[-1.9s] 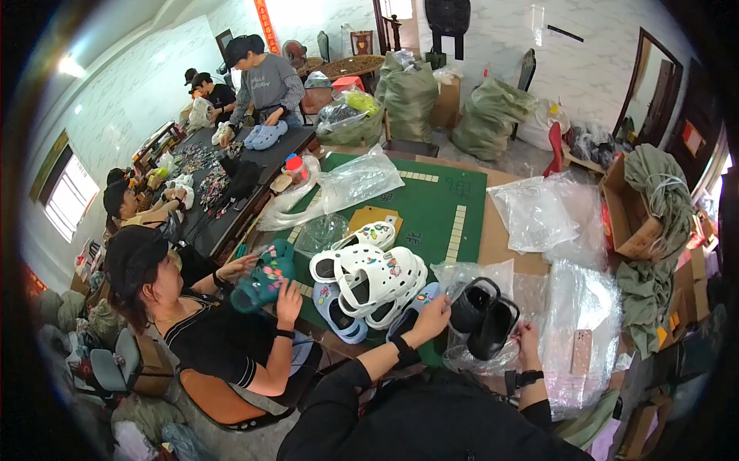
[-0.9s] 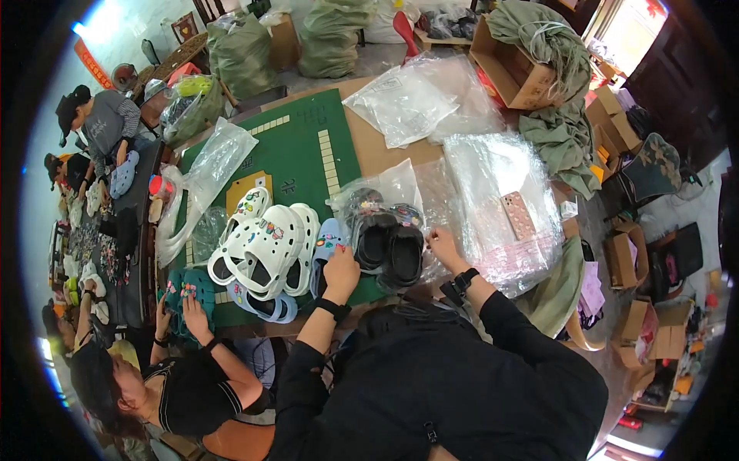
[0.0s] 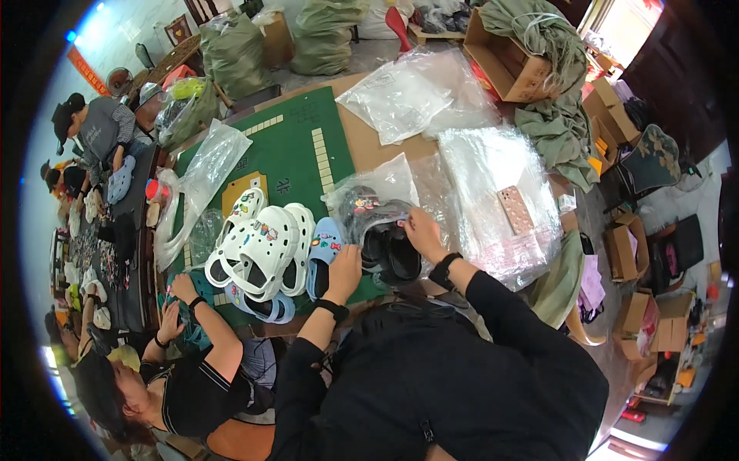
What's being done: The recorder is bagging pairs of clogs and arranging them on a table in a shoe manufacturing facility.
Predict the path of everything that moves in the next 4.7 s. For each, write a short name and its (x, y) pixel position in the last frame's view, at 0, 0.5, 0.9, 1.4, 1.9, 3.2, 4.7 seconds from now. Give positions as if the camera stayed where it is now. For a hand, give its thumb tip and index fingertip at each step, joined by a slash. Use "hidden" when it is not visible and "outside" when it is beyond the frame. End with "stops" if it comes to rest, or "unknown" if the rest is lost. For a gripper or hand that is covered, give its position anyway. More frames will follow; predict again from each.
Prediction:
pair of black clogs: (382, 234) (383, 228) (385, 228) (375, 196) (388, 206) (372, 180) (330, 157)
clear plastic shoe bag: (376, 196) (382, 202) (383, 200) (379, 188) (386, 205) (382, 179) (331, 151)
left hand: (361, 253)/(358, 252) (364, 275)/(357, 272) (362, 267)/(358, 272) (332, 222)/(336, 233) (327, 220)/(329, 231) (416, 175)/(425, 184) (340, 245)/(344, 232)
right hand: (406, 222)/(411, 219) (433, 240)/(444, 227) (433, 233)/(439, 224) (428, 180)/(434, 163) (434, 178)/(436, 163) (387, 226)/(414, 190) (361, 166)/(366, 155)

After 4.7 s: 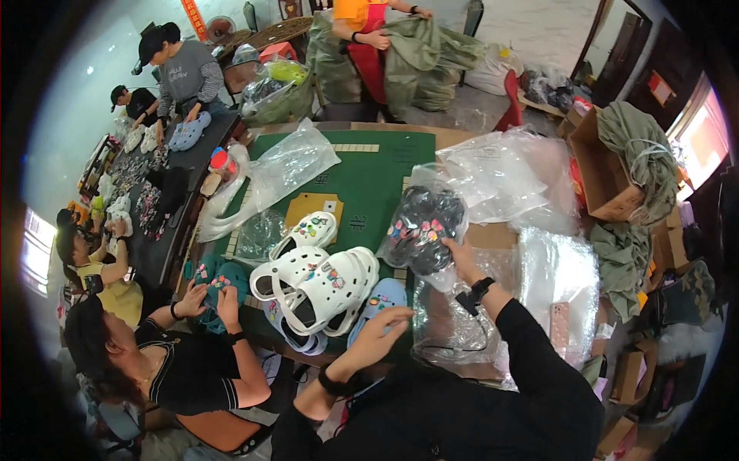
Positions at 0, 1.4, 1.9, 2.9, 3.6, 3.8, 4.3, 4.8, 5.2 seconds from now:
pair of black clogs: (423, 228) (412, 174) stops
clear plastic shoe bag: (425, 221) (412, 169) stops
white clog with letter charms: (326, 290) (428, 324) (490, 351) (468, 342) (457, 329) (458, 323) (477, 316) (481, 320) (479, 325)
white clog with dark charms: (282, 274) (282, 274) (413, 288) (433, 295) (438, 292) stops
light blue clog: (294, 330) (294, 330) (294, 330) (294, 330) (294, 330) (294, 330) (290, 321) (304, 297) (304, 238)
left hand: (405, 324)/(412, 312) (414, 332)/(434, 311) (469, 358)/(500, 352) (451, 373)/(476, 338) (444, 348)/(464, 313) (408, 331)/(418, 318) (292, 328)/(281, 331) (292, 322)/(283, 306) (290, 267)/(278, 252)
right hand: (443, 239)/(449, 226) (445, 285)/(438, 272) (479, 328)/(468, 316) (515, 317)/(495, 309) (460, 280)/(464, 271) (466, 298)/(472, 288) (492, 295)/(504, 286) (495, 304)/(511, 297) (464, 310)/(482, 296)

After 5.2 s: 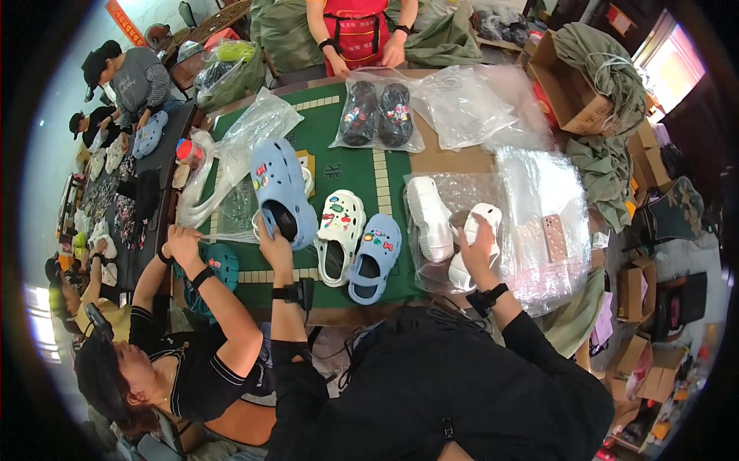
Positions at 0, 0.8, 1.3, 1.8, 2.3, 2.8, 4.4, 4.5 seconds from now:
white clog with letter charms: (476, 245) (482, 235) (482, 235) (482, 235) (482, 235) (482, 235) (475, 213) (472, 210)
light blue clog: (283, 191) (333, 223) (365, 210) (381, 185) (375, 186) (331, 161) (314, 162) (314, 162)
light blue clog: (374, 258) (380, 239) (404, 250) (412, 240) (411, 245) (376, 174) (363, 165) (363, 165)
cream clog with colorful charms: (338, 235) (335, 234) (333, 233) (317, 214) (302, 193) (284, 167) (282, 175) (282, 175)
cream clog with colorful charms: (306, 180) (306, 180) (306, 180) (306, 180) (266, 182) (259, 153) stops
left hand: (275, 228)/(261, 216) (317, 248)/(313, 226) (326, 246)/(332, 250) (315, 212)/(294, 217) (279, 205)/(281, 192) (261, 167)/(250, 163) (410, 306)/(420, 290) (411, 306)/(420, 290)
right hand: (457, 233)/(471, 215) (382, 234)/(350, 236) (398, 225)/(387, 215) (419, 209)/(413, 194) (413, 214)/(405, 198) (343, 178)/(329, 165) (465, 225)/(470, 219) (462, 219)/(467, 212)

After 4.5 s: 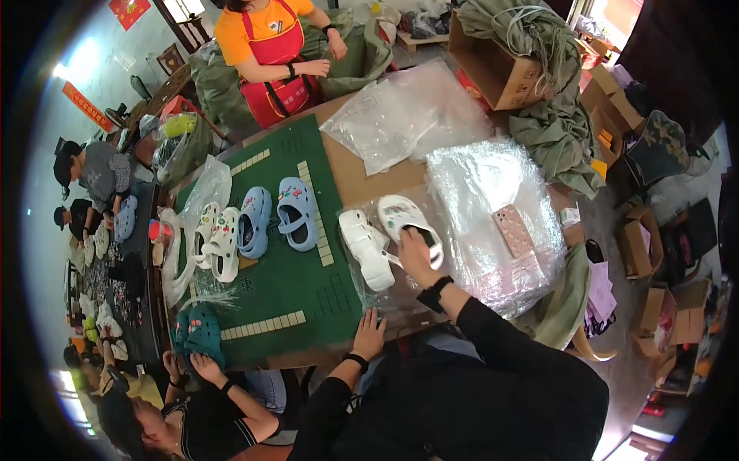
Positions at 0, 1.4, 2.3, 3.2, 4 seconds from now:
phone in pink case: (513, 230) (502, 220) (509, 233) stops
left hand: (380, 335)/(385, 318) (383, 331)/(381, 323) (384, 329)/(379, 325) (385, 361)/(389, 351) (355, 394)/(355, 394)
right hand: (397, 243)/(402, 235) (496, 230)/(507, 215) (521, 221)/(497, 219) (449, 226)/(449, 216) (414, 365)/(402, 365)

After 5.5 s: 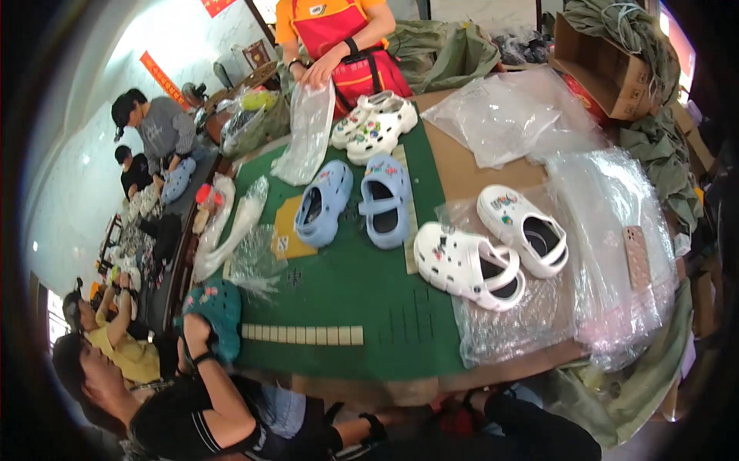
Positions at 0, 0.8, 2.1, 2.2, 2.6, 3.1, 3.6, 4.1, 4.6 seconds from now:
white clog with dark charms: (468, 266) (468, 266) (468, 266) (468, 266) (468, 266) (468, 266) (468, 266) (468, 266) (469, 248)
left hand: (405, 407)/(397, 407) (421, 419)/(393, 383) (414, 428)/(401, 396) (414, 428)/(400, 396) (418, 428)/(411, 396) (436, 425)/(443, 397) (430, 424)/(436, 396) (435, 427)/(445, 406) (484, 351)/(493, 324)
right hand: (445, 400)/(439, 398) outside unknown

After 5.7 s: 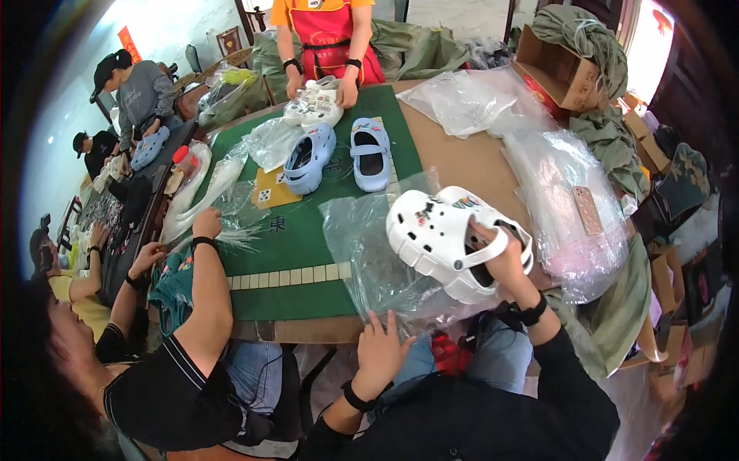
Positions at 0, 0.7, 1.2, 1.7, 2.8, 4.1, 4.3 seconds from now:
white clog with letter charms: (487, 225) (519, 224) stops
white clog with dark charms: (442, 244) (470, 228) (469, 224) (464, 223) (468, 218) stops
left hand: (411, 336)/(385, 309) (380, 303)/(365, 272) (367, 296)/(350, 269) (385, 215)/(374, 204) (342, 458)/(340, 460) outside outside/(345, 460)
right hand: (480, 246)/(474, 222) (502, 230)/(496, 209) (500, 227)/(495, 208) (494, 238)/(488, 213) (488, 235)/(491, 211) stops

